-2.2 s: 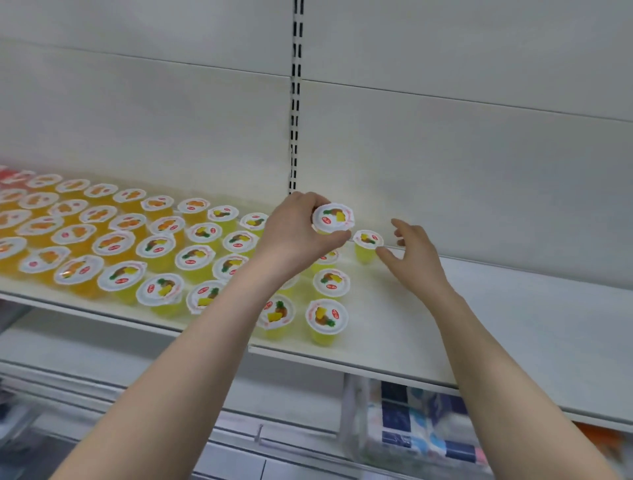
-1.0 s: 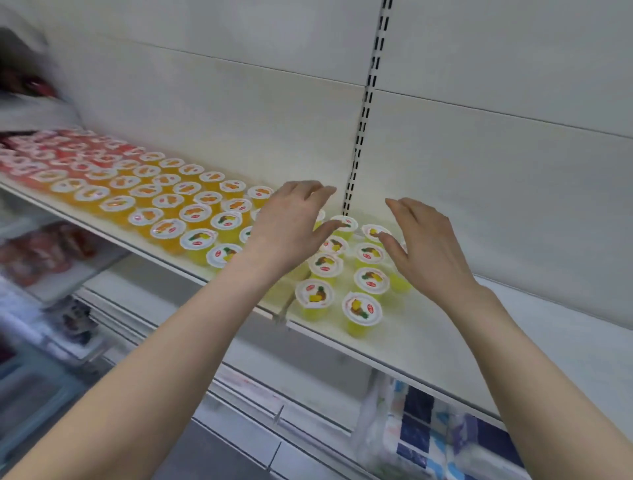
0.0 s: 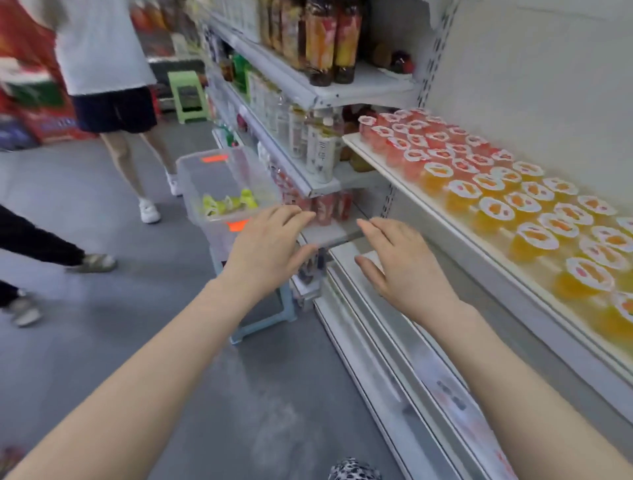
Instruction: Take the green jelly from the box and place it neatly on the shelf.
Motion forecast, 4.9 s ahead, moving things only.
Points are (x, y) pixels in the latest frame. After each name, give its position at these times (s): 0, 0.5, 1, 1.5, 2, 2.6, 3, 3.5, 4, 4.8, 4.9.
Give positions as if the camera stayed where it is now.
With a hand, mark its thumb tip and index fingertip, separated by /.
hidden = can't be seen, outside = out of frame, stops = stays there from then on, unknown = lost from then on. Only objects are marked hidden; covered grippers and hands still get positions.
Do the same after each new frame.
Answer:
green jelly cup: hidden (254, 207) (254, 207) (252, 208) (253, 225) (260, 191) (285, 188) (432, 328) outside outside outside
green jelly cup: hidden (234, 199) (234, 199) (233, 195) (236, 192) (241, 188) (248, 168) (362, 239) (577, 415) outside outside
left hand: (314, 245)/(305, 217) (223, 209)/(216, 192) (217, 192)/(214, 178) (221, 187)/(224, 181) (237, 203)/(237, 199) (232, 184)/(236, 176) (240, 167)/(250, 154) (357, 254)/(366, 226) (580, 451)/(599, 410) outside outside
right hand: (363, 257)/(368, 225) (266, 208)/(263, 187) (250, 191)/(249, 179) (253, 208)/(250, 202) (250, 220)/(255, 212) (242, 179)/(259, 174) (261, 178)/(275, 162) (386, 303)/(411, 305) outside unknown

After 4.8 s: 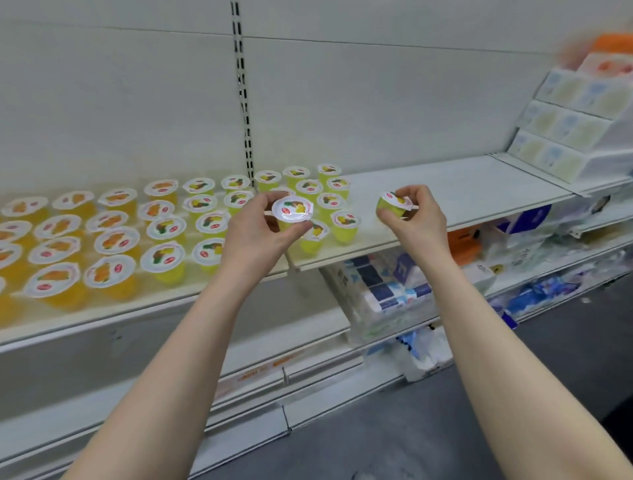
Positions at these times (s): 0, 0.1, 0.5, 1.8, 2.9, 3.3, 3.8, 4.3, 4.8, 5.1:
green jelly cup: (394, 207) (388, 204) (354, 207) (331, 203) stops
green jelly cup: (292, 212) (294, 205) (300, 199) (350, 223) (346, 219) stops
left hand: (311, 222)/(289, 195) (316, 214)/(293, 187) (334, 201)/(310, 179) (389, 213)/(358, 199) outside outside unknown
right hand: (381, 208)/(397, 195) (378, 207)/(390, 193) (359, 212)/(363, 197) (394, 182)/(388, 169) (79, 298)/(51, 252) outside unknown

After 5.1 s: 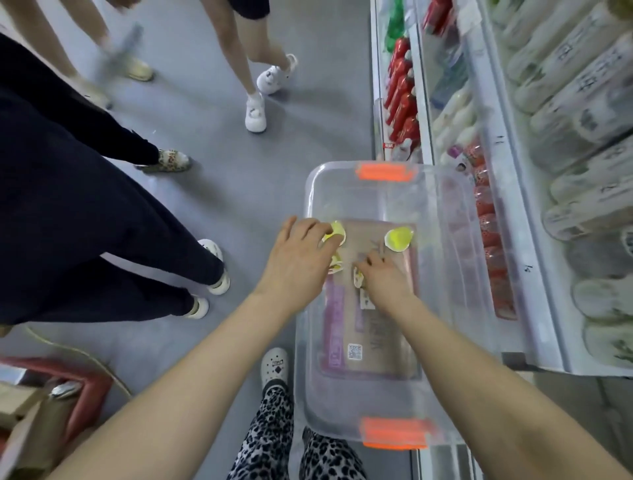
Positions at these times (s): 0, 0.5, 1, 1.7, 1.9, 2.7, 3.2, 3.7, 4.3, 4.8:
green jelly cup: (359, 277) (403, 303) (413, 296) outside outside hidden hidden hidden hidden hidden
green jelly cup: (335, 264) (349, 275) (364, 287) outside outside hidden hidden hidden hidden hidden
left hand: (314, 262)/(331, 238) (340, 271)/(341, 254) (359, 299)/(361, 275) outside/(407, 453) outside unknown
right hand: (373, 285)/(360, 267) (393, 308)/(404, 293) (403, 307)/(415, 283) outside outside unknown

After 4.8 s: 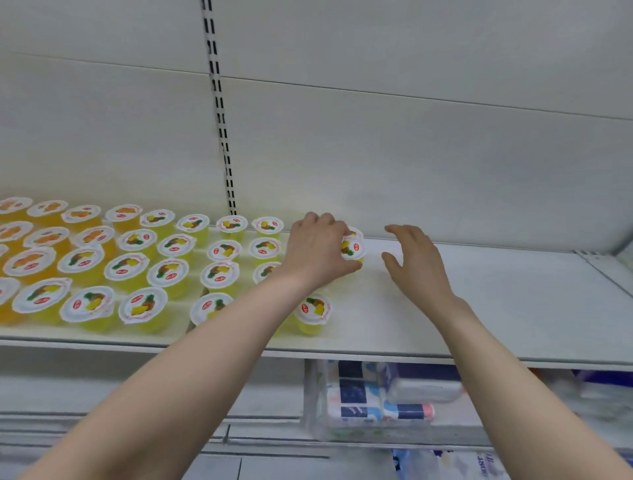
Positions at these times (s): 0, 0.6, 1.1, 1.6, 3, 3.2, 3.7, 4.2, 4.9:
green jelly cup: (335, 244) (321, 249) stops
green jelly cup: (351, 246) (323, 272) stops
left hand: (359, 261)/(346, 234) (356, 258)/(340, 234) (223, 278)/(212, 246) outside outside outside outside outside outside
right hand: (388, 257)/(389, 231) (391, 251)/(393, 222) (294, 272)/(296, 236) (2, 387)/(3, 329) outside outside outside outside outside

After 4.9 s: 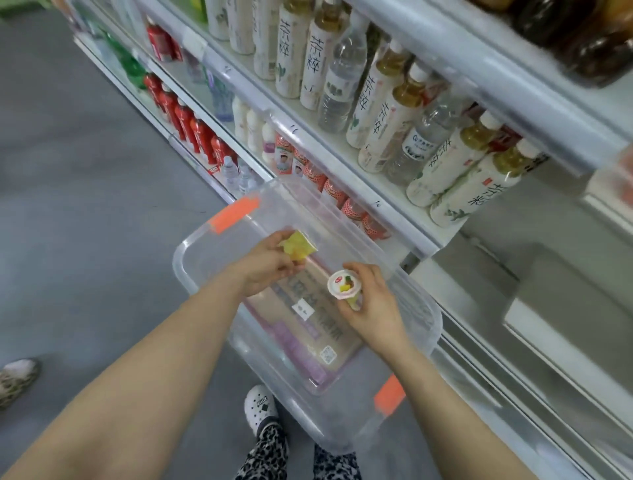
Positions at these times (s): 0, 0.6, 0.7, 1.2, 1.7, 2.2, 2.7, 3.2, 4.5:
green jelly cup: (345, 287) (546, 388) (632, 447) outside outside hidden outside outside outside
green jelly cup: (298, 245) (439, 330) (506, 363) outside outside hidden outside outside outside
left hand: (295, 268)/(300, 235) (448, 358)/(437, 321) (514, 398)/(500, 351) outside outside unknown
right hand: (336, 299)/(344, 268) (524, 402)/(545, 375) (605, 457)/(630, 432) outside outside unknown

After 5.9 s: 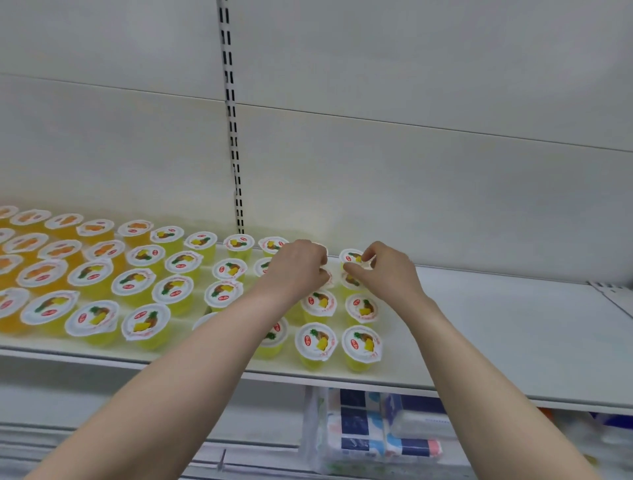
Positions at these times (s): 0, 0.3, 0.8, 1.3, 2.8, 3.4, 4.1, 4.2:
left hand: (325, 269)/(323, 258) (320, 264)/(310, 262) (331, 273)/(324, 258) (331, 273)/(328, 264) (318, 373)/(318, 332) (222, 355)/(221, 317) (211, 304)/(211, 293) (211, 293)/(217, 287)
right hand: (347, 263)/(365, 259) (344, 260)/(356, 251) (344, 255)/(358, 251) (338, 279)/(357, 271) (357, 367)/(365, 344) (257, 355)/(272, 327) (264, 289)/(280, 275) (254, 294)/(275, 282)

